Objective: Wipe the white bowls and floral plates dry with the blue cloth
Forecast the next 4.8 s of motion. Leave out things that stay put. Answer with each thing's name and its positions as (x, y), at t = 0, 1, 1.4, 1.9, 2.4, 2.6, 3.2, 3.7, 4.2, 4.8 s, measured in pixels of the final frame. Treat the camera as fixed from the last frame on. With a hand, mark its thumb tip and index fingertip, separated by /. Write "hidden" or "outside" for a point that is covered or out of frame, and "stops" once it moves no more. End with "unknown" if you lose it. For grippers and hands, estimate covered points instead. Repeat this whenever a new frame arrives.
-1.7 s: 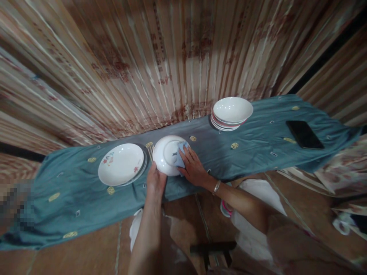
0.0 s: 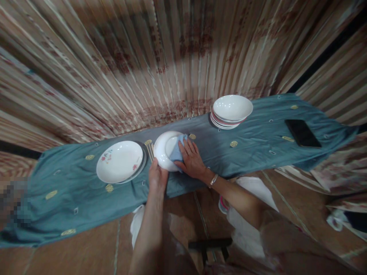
white floral plate: (171, 151) (176, 148) (177, 149) (175, 150) (174, 150) (173, 150) (172, 151) (171, 152) (174, 152) (181, 151)
blue cloth: (179, 149) (166, 156) (169, 147) (176, 141) (184, 140) (185, 142) (187, 149) (185, 157) (173, 155) (180, 140)
left hand: (157, 154)/(159, 147) (159, 154)/(162, 152) (160, 153)/(163, 149) (162, 154)/(164, 149) (160, 154)/(163, 148) (159, 154)/(162, 148) (156, 155)/(160, 146) (157, 155)/(161, 148) (159, 154)/(164, 149) (170, 157)/(172, 158)
right hand: (173, 163)/(178, 143) (170, 166)/(160, 158) (167, 159)/(162, 143) (175, 143)/(173, 128) (182, 138)/(183, 128) (184, 140)/(185, 129) (184, 151)/(189, 138) (180, 163)/(185, 147) (173, 170)/(168, 154) (179, 144)/(178, 130)

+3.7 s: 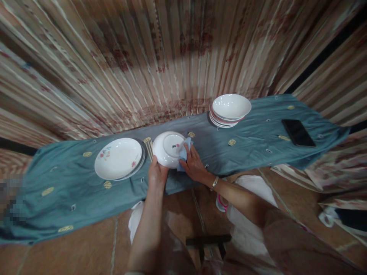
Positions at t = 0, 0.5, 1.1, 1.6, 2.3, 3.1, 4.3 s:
white floral plate: (170, 150) (173, 149) (180, 148) (185, 147) (212, 156) (236, 145) (241, 145)
blue cloth: (184, 154) (172, 153) (179, 137) (197, 142) (218, 138) (245, 133) (243, 135)
left hand: (156, 152)/(160, 145) (158, 151)/(163, 146) (170, 154)/(172, 155) (176, 157)/(179, 162) (218, 172)/(220, 173) (247, 165)/(243, 166) (243, 165)/(248, 164)
right hand: (179, 161)/(184, 145) (171, 167)/(167, 151) (178, 141)/(178, 127) (196, 138)/(196, 143) unknown

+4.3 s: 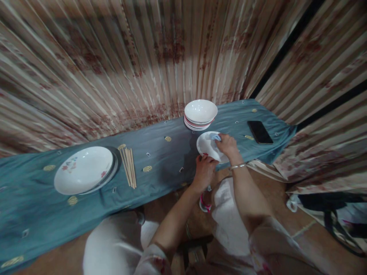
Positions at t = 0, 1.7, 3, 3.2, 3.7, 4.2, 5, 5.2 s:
white floral plate: (84, 170) (92, 170) (137, 159) (144, 157) (162, 159) (162, 157) stops
blue cloth: (215, 137) (125, 159) (160, 153) (171, 151) (165, 153) (169, 155) (162, 170) (152, 166)
left hand: (215, 166)/(220, 165) (86, 185)/(62, 181) unknown
right hand: (217, 140)/(216, 138) (119, 159)/(125, 162) (155, 154)/(158, 155) (166, 152)/(171, 154) (168, 157)/(166, 146) (171, 155)/(166, 153) (161, 171)/(159, 175) (156, 169)/(145, 167)

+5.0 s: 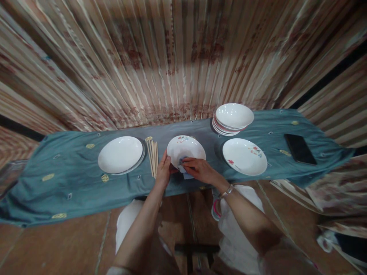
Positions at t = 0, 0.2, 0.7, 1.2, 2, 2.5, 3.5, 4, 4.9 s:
blue cloth: (185, 167) (176, 161) (174, 147) (186, 143) (191, 160) (181, 155) (195, 156) (190, 161) (174, 146)
right hand: (184, 168)/(181, 171) (179, 165)/(169, 161) (176, 152)/(172, 145) (186, 149)/(185, 148) (195, 165)/(188, 161) (185, 161)/(175, 155) (197, 157)/(192, 153) (194, 166)/(187, 163) (178, 153)/(170, 142)

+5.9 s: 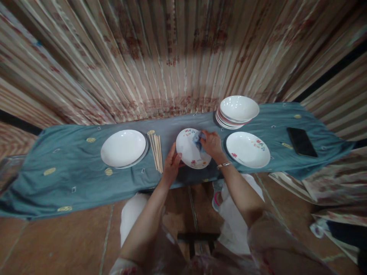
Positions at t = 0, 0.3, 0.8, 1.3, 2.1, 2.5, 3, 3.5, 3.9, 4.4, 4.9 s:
white floral plate: (193, 148) (194, 149) (191, 146) (189, 149) (186, 149) (186, 146) (188, 146) (189, 146) stops
blue cloth: (198, 140) (202, 144) (202, 136) (196, 137) (199, 146) (201, 152) (196, 155) (185, 165) (178, 150) (187, 143) (195, 158)
left hand: (184, 153)/(177, 142) (183, 153)/(176, 142) (183, 156)/(175, 143) (176, 149)/(177, 147) (174, 149)/(174, 149) (173, 147)/(173, 148) (174, 147)/(176, 145) (176, 148)/(177, 146) stops
right hand: (201, 139)/(200, 133) (205, 142)/(204, 138) (207, 134)/(203, 128) (201, 135)/(197, 127) (203, 144)/(203, 138) (204, 149)/(203, 142) (199, 158)/(195, 154) (187, 165)/(178, 158) (181, 154)/(173, 144) (189, 146)/(188, 137) (199, 158)/(195, 154)

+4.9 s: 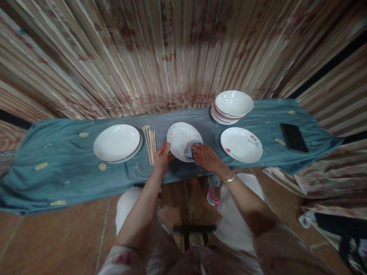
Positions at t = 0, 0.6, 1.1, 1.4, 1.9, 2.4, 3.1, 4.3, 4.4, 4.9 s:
white floral plate: (185, 142) (186, 141) (187, 141) (187, 143) (187, 143) (185, 144) (183, 145) (171, 136) stops
blue cloth: (190, 153) (176, 157) (172, 131) (178, 129) (193, 134) (196, 141) (191, 129) (190, 144) (188, 139) (182, 151)
left hand: (171, 143)/(172, 143) (172, 143)/(173, 142) (174, 145)/(174, 139) (176, 147)/(176, 138) (175, 149)/(175, 140) (173, 149)/(171, 142) (175, 151)/(175, 147) (164, 143)/(164, 141) (165, 143)/(165, 142) (167, 144)/(166, 142)
right hand: (193, 154)/(190, 150) (181, 158)/(170, 152) (174, 142)/(166, 132) (182, 132)/(174, 123) (197, 134)/(196, 127) (200, 137)/(199, 134) (196, 131)/(191, 123) (197, 143)/(191, 135) (197, 142)/(190, 132) (185, 156)/(176, 149)

